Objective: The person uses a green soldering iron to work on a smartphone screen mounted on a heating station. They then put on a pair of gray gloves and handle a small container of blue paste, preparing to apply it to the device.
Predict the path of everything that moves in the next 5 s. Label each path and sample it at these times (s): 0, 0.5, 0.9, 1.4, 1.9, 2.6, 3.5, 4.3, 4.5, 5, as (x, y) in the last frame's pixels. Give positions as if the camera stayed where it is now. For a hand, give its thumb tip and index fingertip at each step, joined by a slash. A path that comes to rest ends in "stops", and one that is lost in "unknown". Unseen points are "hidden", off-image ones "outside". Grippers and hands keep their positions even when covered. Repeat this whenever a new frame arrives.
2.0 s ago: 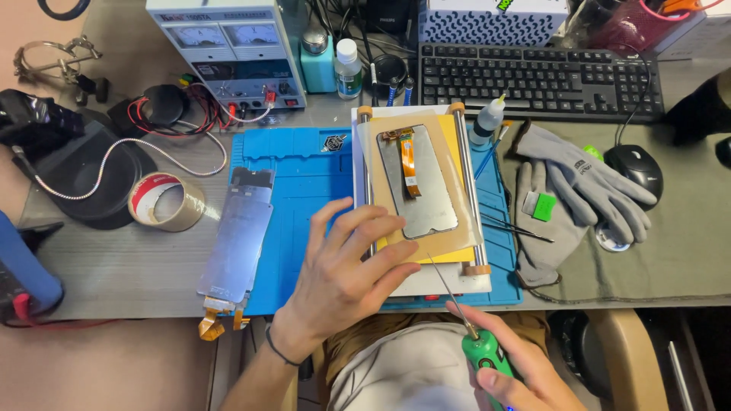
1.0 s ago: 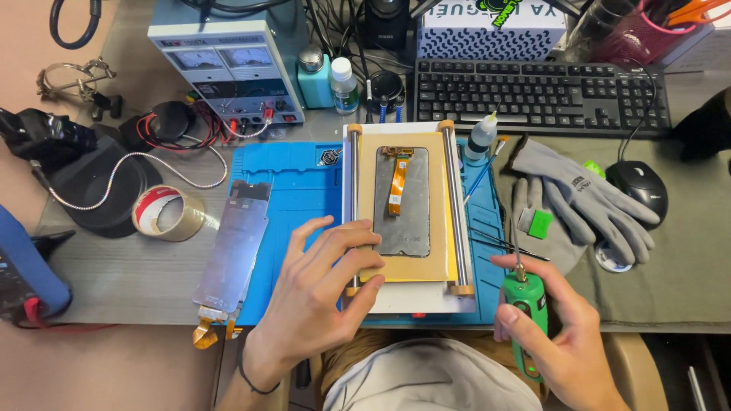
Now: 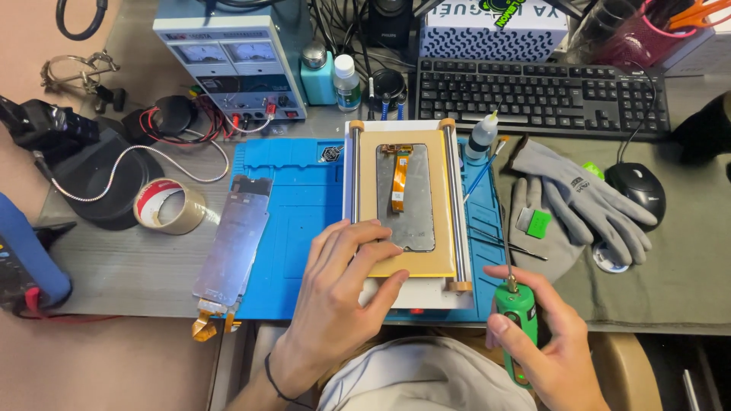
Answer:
green rotary tool with metal rod: (516, 317) (493, 334) (466, 343) (450, 345) (508, 308) (583, 202) (377, 42) (329, 99) stops
left hand: (405, 270)/(397, 253) (401, 273)/(395, 252) (392, 280)/(388, 288) (345, 284)/(349, 304) (269, 226)/(267, 233) (303, 208)/(315, 202) (313, 211)/(326, 215) (315, 213)/(331, 219) (316, 214)/(330, 220) (318, 219)/(322, 219)
right hand: (493, 316)/(490, 275) (469, 350)/(471, 286) (445, 366)/(439, 307) (431, 372)/(429, 308) (489, 336)/(491, 276) (576, 199)/(589, 176) (381, 51)/(371, 15) (316, 94)/(324, 61) (327, 83)/(329, 42) (527, 208)/(519, 196)

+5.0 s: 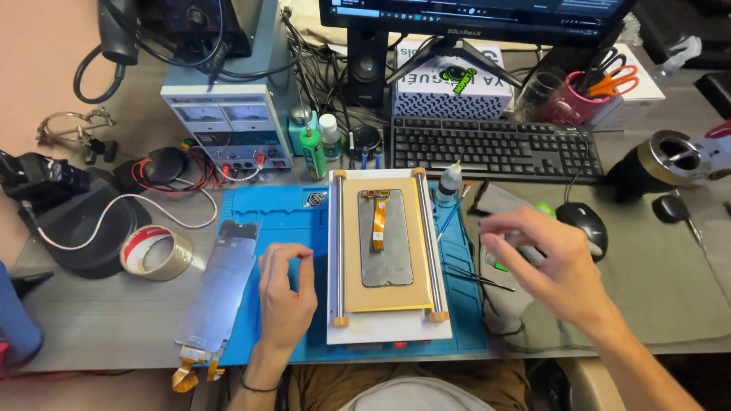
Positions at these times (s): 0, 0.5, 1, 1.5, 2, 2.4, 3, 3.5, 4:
gray work glove: (503, 203) (503, 203) (503, 203) (503, 203) (523, 216) (565, 248) (548, 317) (561, 318) (563, 282)
left hand: (305, 257)/(309, 258) (311, 259)/(310, 260) (315, 257)/(304, 277) (310, 260)/(316, 283) (322, 257)/(313, 232) (452, 280)/(469, 245) (522, 268)/(514, 259) (545, 281)/(543, 257) (567, 259)/(566, 250)
right hand: (490, 240)/(482, 231) (472, 284)/(471, 274) (581, 255)/(555, 251) (600, 250)/(593, 263) (536, 240)/(533, 235) (611, 233)/(604, 240) (604, 313)/(595, 308) (630, 318)/(622, 318) (608, 267)/(609, 269)

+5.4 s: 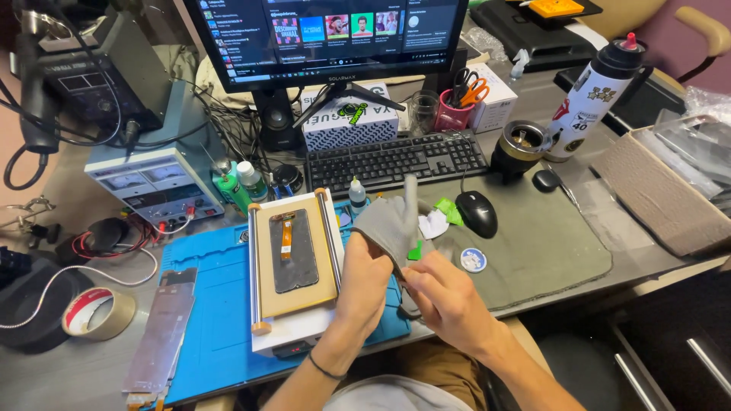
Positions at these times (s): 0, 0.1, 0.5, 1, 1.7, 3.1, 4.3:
gray work glove: (388, 224) (386, 224) (395, 228) (382, 227) (329, 249) (331, 255) (330, 321)
left hand: (397, 258)/(389, 216) (397, 249)/(393, 211) (400, 216)/(405, 198) (418, 196)/(423, 175) (282, 194)/(308, 163) (278, 216)/(306, 173) (382, 321)/(403, 292)
right hand: (411, 282)/(407, 277) (409, 292)/(403, 287) (409, 318)/(397, 311) (383, 330)/(378, 332) (367, 335)/(372, 337) (377, 320)/(379, 314) (331, 406)/outside

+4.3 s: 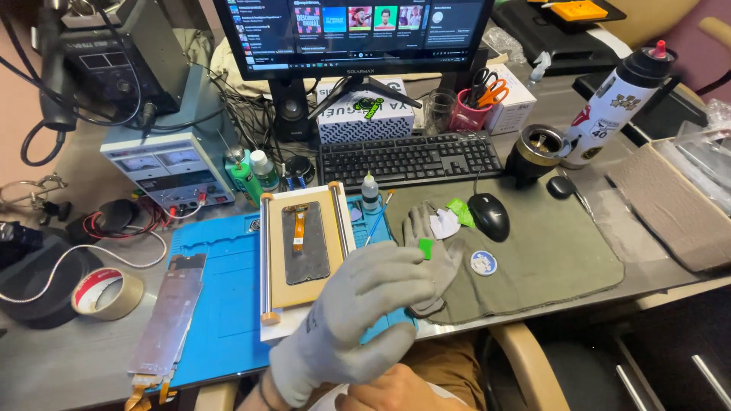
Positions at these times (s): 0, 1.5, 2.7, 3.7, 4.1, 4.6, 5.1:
gray work glove: (354, 314) (255, 310) (264, 305) (238, 294) (251, 298) (242, 288) (247, 294)
small round blue and white container: (483, 263) (446, 254) (369, 278) (404, 246) (389, 259) (353, 310) hidden
left hand: (406, 317)/(430, 290) (312, 287)/(324, 267) (328, 268)/(332, 278) (287, 239)/(306, 256) (294, 237)/(322, 249) (254, 228)/(273, 231) (307, 255)/(301, 241)
right hand: (341, 398)/(356, 408) (449, 252)/(437, 240) (369, 269)/(361, 269) (410, 231)/(406, 231) (393, 244)/(391, 238) (343, 305)/(332, 298) (348, 320)/(333, 303)

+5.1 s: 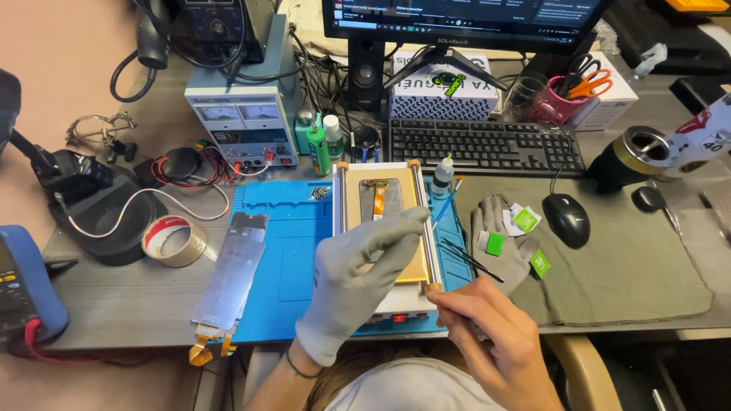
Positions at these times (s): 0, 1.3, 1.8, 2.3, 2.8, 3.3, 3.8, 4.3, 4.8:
gray work glove: (352, 274) (363, 279) (365, 282) (346, 271) (348, 286) (353, 371) (350, 370) (322, 345) (300, 328)
small round blue and white container: hidden (452, 289) (478, 307) (458, 275) (463, 286) (460, 328) (466, 327) (471, 338) (478, 302)
left hand: (417, 242)/(420, 227) (425, 235)/(433, 234) (435, 262)/(443, 254) (409, 253)/(389, 266) (423, 265)/(388, 290) (427, 351)/(387, 368) (424, 350)/(383, 365) (405, 330)/(358, 345) (351, 287)/(321, 324)
right hand: (446, 316)/(432, 296) (432, 286)/(422, 255) (451, 303)/(436, 290) (445, 272)/(434, 259) (472, 272)/(453, 270) (426, 325)/(455, 314) (429, 340)/(460, 318) (444, 361)/(448, 330) (465, 305)/(460, 278)

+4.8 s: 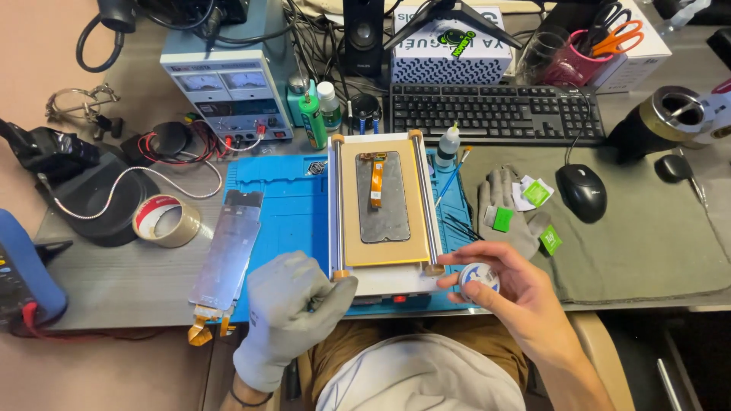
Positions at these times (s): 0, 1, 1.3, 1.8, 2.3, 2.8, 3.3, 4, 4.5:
gray work glove: (288, 312) (280, 286) (281, 279) (285, 285) (285, 261) (286, 259) (288, 260) (288, 264) (289, 267)
small round blue and white container: (479, 281) (494, 254) (493, 263) (485, 270) (463, 289) (466, 289) (476, 286) (487, 281) (491, 276)
left hand: (342, 268)/(310, 307) (325, 254)/(291, 280) (327, 246)/(288, 266) (338, 251)/(295, 274) (327, 225)/(287, 247) (332, 224)/(293, 244) (337, 225)/(300, 244) (337, 232)/(307, 253) (340, 235)/(309, 254)
right hand: (464, 284)/(460, 255) (472, 248)/(473, 251) (476, 242)/(483, 257) (473, 256)/(464, 259) (445, 262)/(463, 272) (452, 261)/(471, 273) (463, 259)/(481, 273) (473, 256)/(488, 269) (479, 248)/(494, 263)

